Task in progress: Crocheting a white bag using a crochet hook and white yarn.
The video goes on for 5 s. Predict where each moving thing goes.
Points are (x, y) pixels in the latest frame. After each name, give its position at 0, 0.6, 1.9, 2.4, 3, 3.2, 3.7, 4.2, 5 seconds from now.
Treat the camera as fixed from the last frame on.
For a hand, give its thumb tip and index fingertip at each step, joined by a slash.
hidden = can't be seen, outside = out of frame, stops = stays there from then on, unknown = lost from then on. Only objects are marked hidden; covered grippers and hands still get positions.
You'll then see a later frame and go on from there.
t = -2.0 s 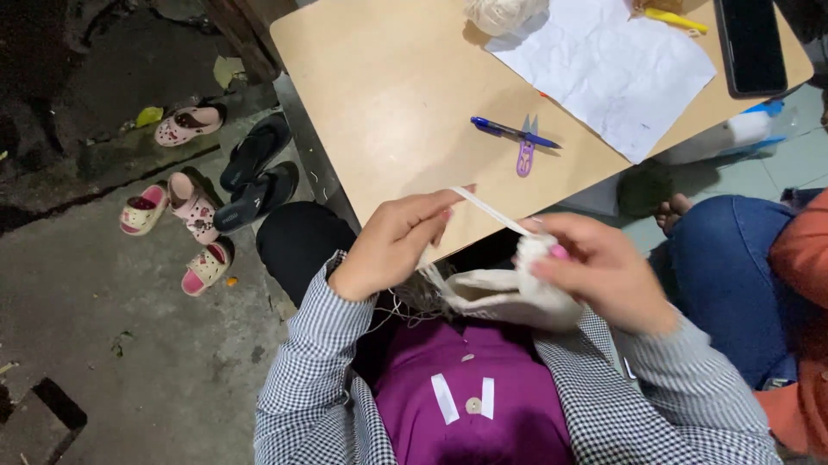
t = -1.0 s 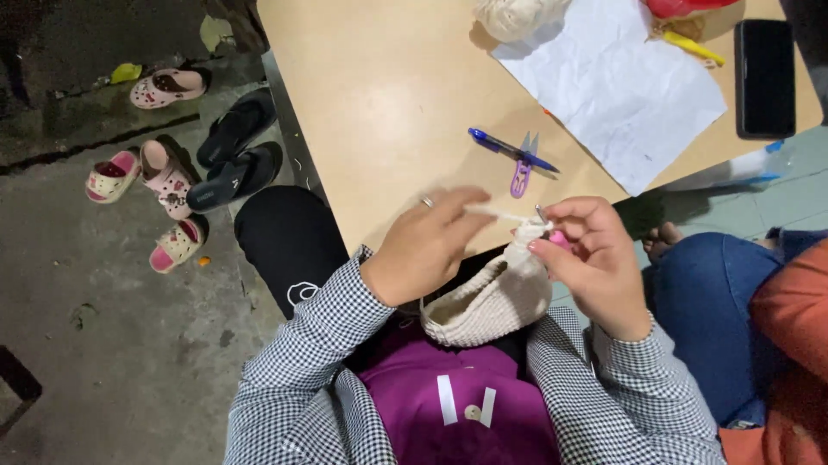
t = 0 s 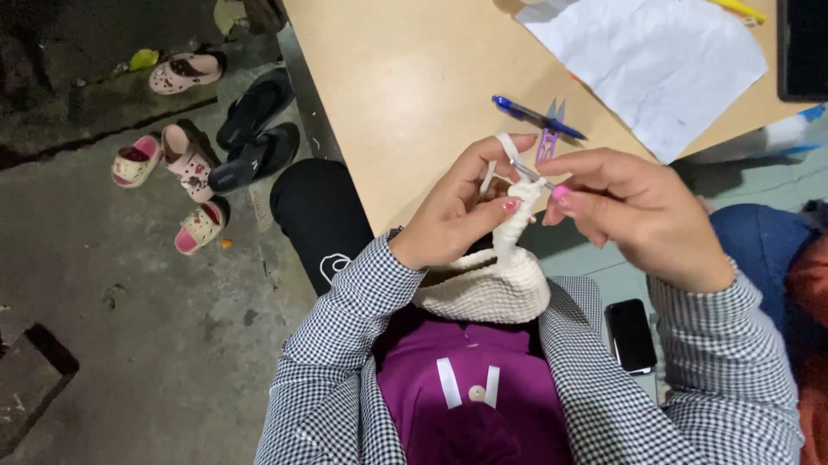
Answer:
white crocheted bag: (494, 282) (466, 283) (503, 279) (515, 277) (536, 267) (532, 273) (530, 238) (519, 297) (490, 295)
pink-handled crochet hook: (559, 191) (516, 205) (540, 242) (554, 245) (565, 243) (563, 252) (550, 241) (568, 253) (555, 253)
white yarn strand: (507, 147) (456, 162) (488, 177) (501, 174) (518, 179) (520, 173) (528, 183) (521, 190) (491, 194)
left hand: (514, 199)/(524, 153) (482, 215)/(465, 138) (509, 225)/(503, 153) (518, 217)/(516, 150) (525, 229)/(529, 152) (533, 236)/(531, 146) (538, 233)/(532, 157) (542, 248)/(538, 157) (508, 256)/(488, 156)
right hand: (560, 201)/(537, 171) (518, 215)/(492, 188) (544, 250)/(525, 209) (557, 244)/(533, 207) (564, 255)/(544, 213) (568, 259)/(546, 221) (552, 251)/(563, 222) (573, 262)/(567, 251) (577, 269)/(554, 255)

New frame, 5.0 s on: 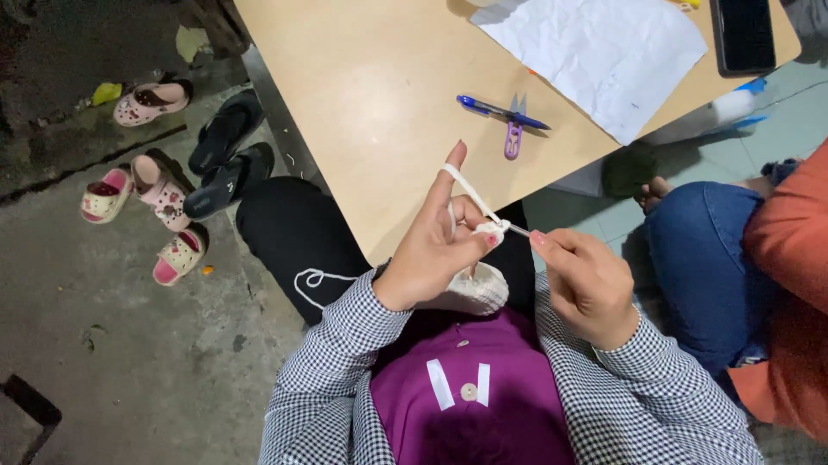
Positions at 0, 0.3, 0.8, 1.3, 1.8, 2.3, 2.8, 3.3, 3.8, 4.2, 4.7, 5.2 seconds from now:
white crocheted bag: (476, 284) (463, 285) (468, 271) (459, 273) (507, 244) (503, 240) (525, 234) (513, 256) (528, 255) (589, 197) (526, 208) (518, 246)
pink-handled crochet hook: (533, 236) (531, 238) (546, 228) (536, 246) (513, 211) (545, 175) (584, 222) (578, 247) (602, 233) (701, 111) (559, 136) (590, 208)
white yarn strand: (466, 186) (459, 180) (465, 174) (466, 184) (467, 201) (522, 193) (545, 218) (514, 210) (452, 242) (396, 222) (456, 180) (501, 186)
left hand: (489, 244)/(459, 150) (484, 228)/(463, 131) (494, 226)/(473, 120) (483, 229)/(494, 210) (502, 236)/(512, 217) (494, 215)/(504, 205) (533, 238)/(528, 163) (491, 187)/(497, 197) (371, 284)/(392, 265) (168, 313)/(182, 305) (519, 222)/(481, 118) (507, 240)/(527, 192)
right hand: (555, 250)/(532, 238) (551, 250)/(530, 244) (568, 237)/(540, 233) (549, 262)/(538, 250) (525, 215)/(514, 212) (542, 178)/(540, 180) (523, 236)/(529, 204) (550, 248)/(553, 256) (564, 255)/(564, 223) (635, 136)/(663, 110) (509, 165)/(541, 94) (550, 253)/(571, 163)

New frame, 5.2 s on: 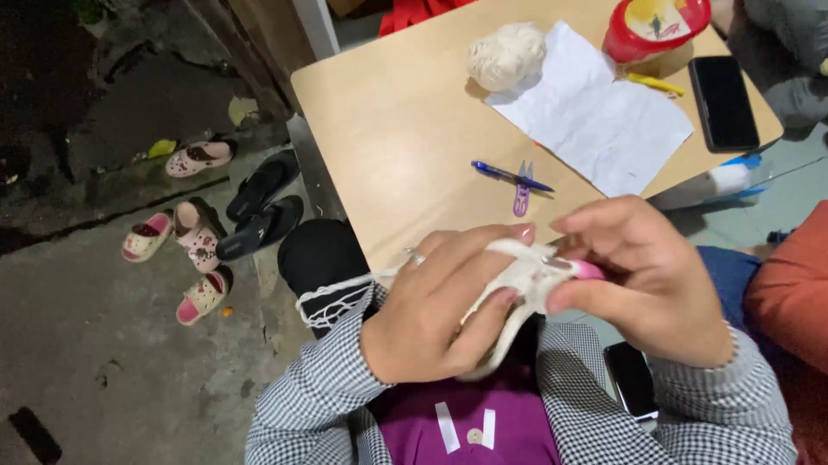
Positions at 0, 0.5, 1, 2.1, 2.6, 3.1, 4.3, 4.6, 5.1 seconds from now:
white crocheted bag: (520, 297) (461, 299) (472, 289) (485, 290) (479, 304) (483, 315) (515, 279) (512, 282) (506, 288)
pink-handled crochet hook: (582, 269) (482, 240) (489, 238) (497, 256) (505, 258) (511, 286) (526, 295) stops
white yarn strand: (505, 247) (453, 218) (463, 217) (467, 232) (473, 229) (491, 256) (506, 260) (500, 257) (497, 265)
left hand: (509, 290)/(525, 253) (467, 261)/(462, 218) (477, 259)/(471, 210) (479, 272)/(475, 224) (483, 274)/(480, 220) (490, 299)/(500, 247) (523, 294)/(520, 246) (515, 291)/(500, 239) (511, 292)/(503, 248)
right hand: (550, 306)/(565, 231) (485, 254)/(491, 229) (489, 238)/(478, 226) (503, 259)/(486, 243) (508, 261)/(497, 240) (541, 296)/(508, 283) (530, 305)/(515, 281) (529, 299)/(525, 286) (528, 299)/(521, 281)

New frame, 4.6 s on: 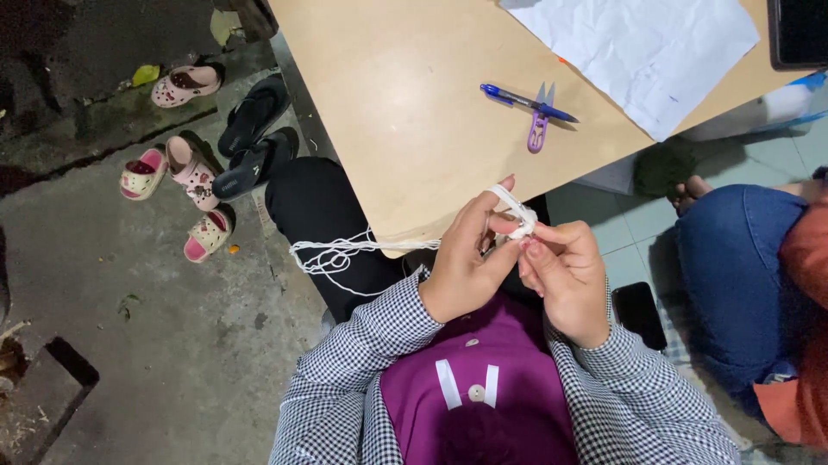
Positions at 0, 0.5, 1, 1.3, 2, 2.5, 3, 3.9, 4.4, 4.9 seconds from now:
white crocheted bag: (520, 227) (512, 233) (499, 234) (500, 235) (515, 233) (506, 275) (521, 247) (497, 278) stops
pink-handled crochet hook: (529, 243) (529, 242) (527, 230) (533, 244) (568, 250) (563, 249) (551, 251) (555, 244) (557, 261) (517, 266)
white yarn strand: (507, 198) (504, 207) (494, 196) (496, 194) (519, 203) (520, 215) (516, 214) (518, 215) (519, 235) (473, 231)
left hand: (523, 237)/(508, 177) (518, 238)/(511, 188) (513, 236)/(502, 180) (511, 232)/(502, 185) (505, 239)/(531, 200) (519, 250)/(540, 214) (525, 243)/(533, 216) (520, 252)/(532, 207) (504, 257)/(533, 243) (487, 267)/(492, 237)
right hand: (538, 244)/(534, 231) (537, 244)/(531, 225) (531, 235)/(520, 220) (547, 241)/(525, 224) (591, 256)/(531, 228) (568, 261)/(547, 232) (555, 251)/(534, 217) (573, 259)/(556, 247) (594, 270)/(562, 260) (519, 270)/(493, 253)

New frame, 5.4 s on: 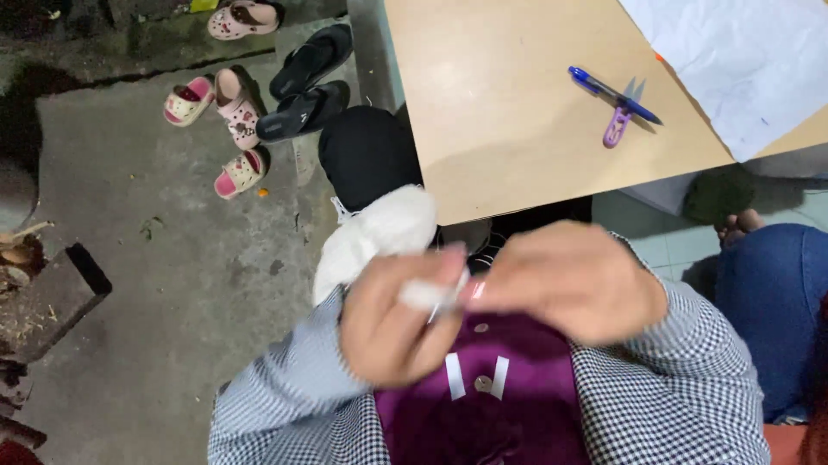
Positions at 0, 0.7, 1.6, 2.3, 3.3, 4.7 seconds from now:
white crocheted bag: (375, 240) (445, 226) (436, 260) (424, 222) (422, 227) (439, 247)
pink-handled crochet hook: (471, 292) (585, 209) (571, 213) (561, 235) (554, 223) (591, 243)
white yarn strand: (424, 294) (548, 179) (498, 170) (512, 225) (507, 184) (525, 193)
left hand: (457, 295)/(451, 264) (553, 207)/(574, 160) (500, 216)/(512, 208) (524, 239)/(548, 212) (533, 226)/(514, 221) (520, 239)/(522, 228)
right hand: (519, 297)/(473, 299) (596, 216)/(580, 193) (575, 211)/(534, 205) (587, 245)/(542, 226) (573, 225)/(540, 210) (594, 238)/(549, 225)

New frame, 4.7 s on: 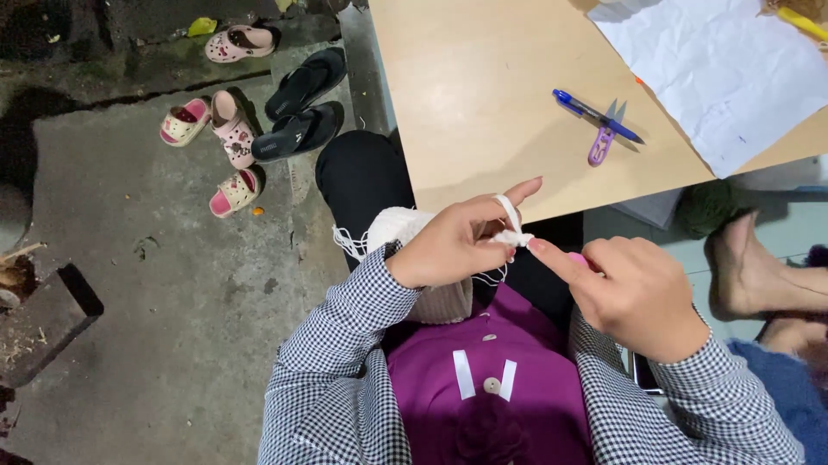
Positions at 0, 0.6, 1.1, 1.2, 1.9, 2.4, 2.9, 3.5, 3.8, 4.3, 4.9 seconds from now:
white crocheted bag: (427, 265) (424, 261) (413, 248) (411, 247) (408, 244) (410, 257) (413, 275) (409, 276) (410, 276) (418, 284) (432, 287)
pink-handled crochet hook: (574, 258) (563, 245) (565, 257) (561, 251) (545, 248) (543, 252) (537, 237) (542, 240) (538, 235) (565, 243) (560, 248)
white yarn strand: (510, 211) (509, 206) (509, 207) (508, 210) (501, 214) (487, 219) (480, 194) (480, 193) (481, 194) (503, 190) (513, 196)
left hand: (506, 255)/(507, 245) (512, 249)/(526, 238) (510, 249)/(527, 236) (509, 245)/(520, 238) (528, 242)/(521, 232) (527, 258)/(517, 161) (513, 254)/(508, 227) (506, 245)/(498, 229) (507, 241)/(503, 222) (503, 235)/(511, 223) (516, 234)/(516, 235)
right hand: (578, 253)/(534, 242) (566, 248)/(539, 221) (579, 262)/(544, 235) (590, 265)/(546, 240) (554, 249)/(558, 225) (549, 255)/(576, 232) (536, 238)/(555, 222) (537, 241)/(543, 227) (543, 236)/(538, 222) (561, 246)/(577, 261) (564, 250)/(545, 220)

